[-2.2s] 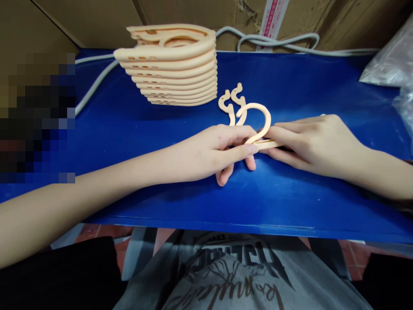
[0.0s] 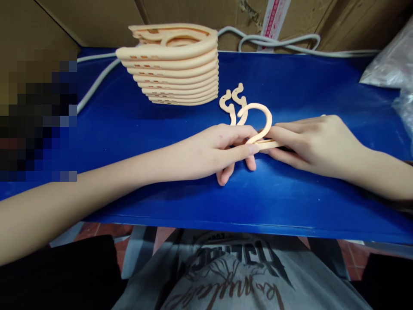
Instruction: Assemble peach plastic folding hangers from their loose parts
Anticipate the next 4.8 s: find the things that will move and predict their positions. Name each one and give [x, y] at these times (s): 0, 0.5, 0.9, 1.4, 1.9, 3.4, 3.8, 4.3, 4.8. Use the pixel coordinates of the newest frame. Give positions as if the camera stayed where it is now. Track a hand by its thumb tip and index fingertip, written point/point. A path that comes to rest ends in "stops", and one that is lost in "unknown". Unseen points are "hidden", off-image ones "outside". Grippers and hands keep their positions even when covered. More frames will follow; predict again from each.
peach plastic folding hanger with hook: [260, 143] [260, 141] [259, 138] [257, 133] [256, 142] stops
left hand: [271, 148]/[260, 163] [264, 147]/[263, 157] [267, 147]/[265, 151] [262, 133]/[267, 127] [258, 138]/[268, 137] [260, 139]/[264, 144] [260, 138]/[263, 144] [256, 138]/[263, 143] [260, 140]/[263, 146]
right hand: [266, 150]/[260, 141] [268, 148]/[262, 142] [268, 146]/[268, 144] [266, 142]/[271, 140] [265, 144]/[274, 140] [265, 145]/[269, 140] stops

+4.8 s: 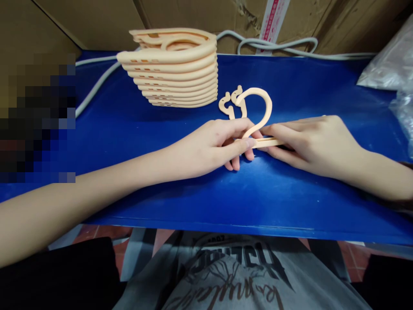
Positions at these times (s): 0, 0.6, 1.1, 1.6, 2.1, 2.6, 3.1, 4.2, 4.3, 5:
left hand: [259, 141]/[262, 147] [260, 142]/[262, 148] [261, 143]/[262, 149] [261, 142]/[261, 149] [261, 142]/[260, 149] [259, 143]/[262, 149] [256, 144]/[262, 146] [261, 141]/[262, 147] [263, 139]/[263, 145] [261, 137]/[271, 139]

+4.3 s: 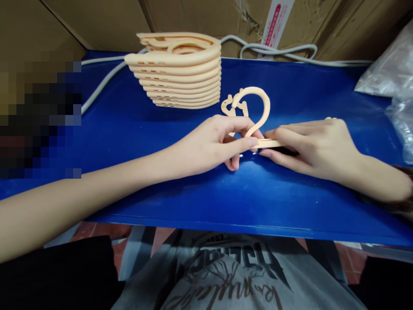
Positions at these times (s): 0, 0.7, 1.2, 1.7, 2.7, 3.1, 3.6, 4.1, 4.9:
peach plastic folding hanger with hook: [259, 143] [255, 148] [256, 149] [257, 151] [251, 154] [252, 152] [253, 151] [256, 153] [256, 155]
left hand: [265, 141]/[264, 147] [262, 140]/[272, 142] [265, 143]/[279, 139] [266, 146]/[278, 140] [256, 141]/[267, 144] [256, 141]/[273, 144] [260, 142]/[279, 139] [259, 152]/[281, 142] [265, 152]/[278, 153]

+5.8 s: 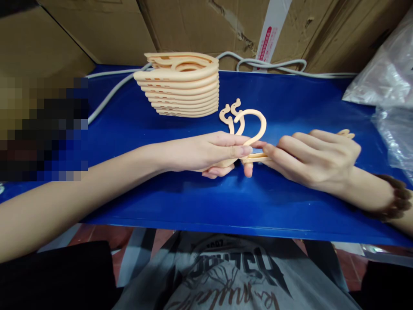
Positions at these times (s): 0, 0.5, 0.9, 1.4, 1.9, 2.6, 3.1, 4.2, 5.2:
peach plastic folding hanger with hook: [250, 158] [251, 163] [254, 179] [250, 172] [255, 163] [249, 160] [252, 154] [247, 149] [249, 161]
left hand: [256, 150]/[269, 156] [264, 154]/[250, 169] [264, 172]/[259, 182] [264, 165]/[257, 180] [262, 166]/[249, 177] [264, 147]/[269, 155] [260, 163]/[259, 151] [258, 154]/[227, 157] [242, 158]/[244, 152]
right hand: [264, 153]/[268, 151] [263, 154]/[273, 158] [271, 166]/[275, 168] [259, 164]/[271, 164] [257, 164]/[271, 161] [256, 157]/[273, 157] [258, 159]/[270, 156] [272, 147]/[270, 138] [262, 144]/[258, 142]

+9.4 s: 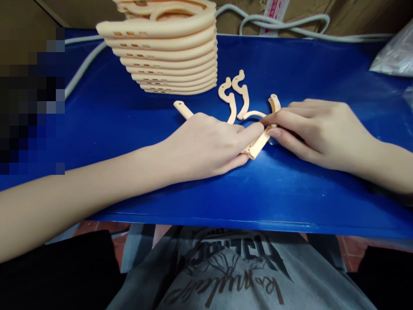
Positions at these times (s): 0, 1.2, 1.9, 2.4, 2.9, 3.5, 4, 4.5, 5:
left hand: [239, 147]/[251, 131] [240, 146]/[247, 134] [243, 146]/[244, 139] [243, 146]/[244, 138] stops

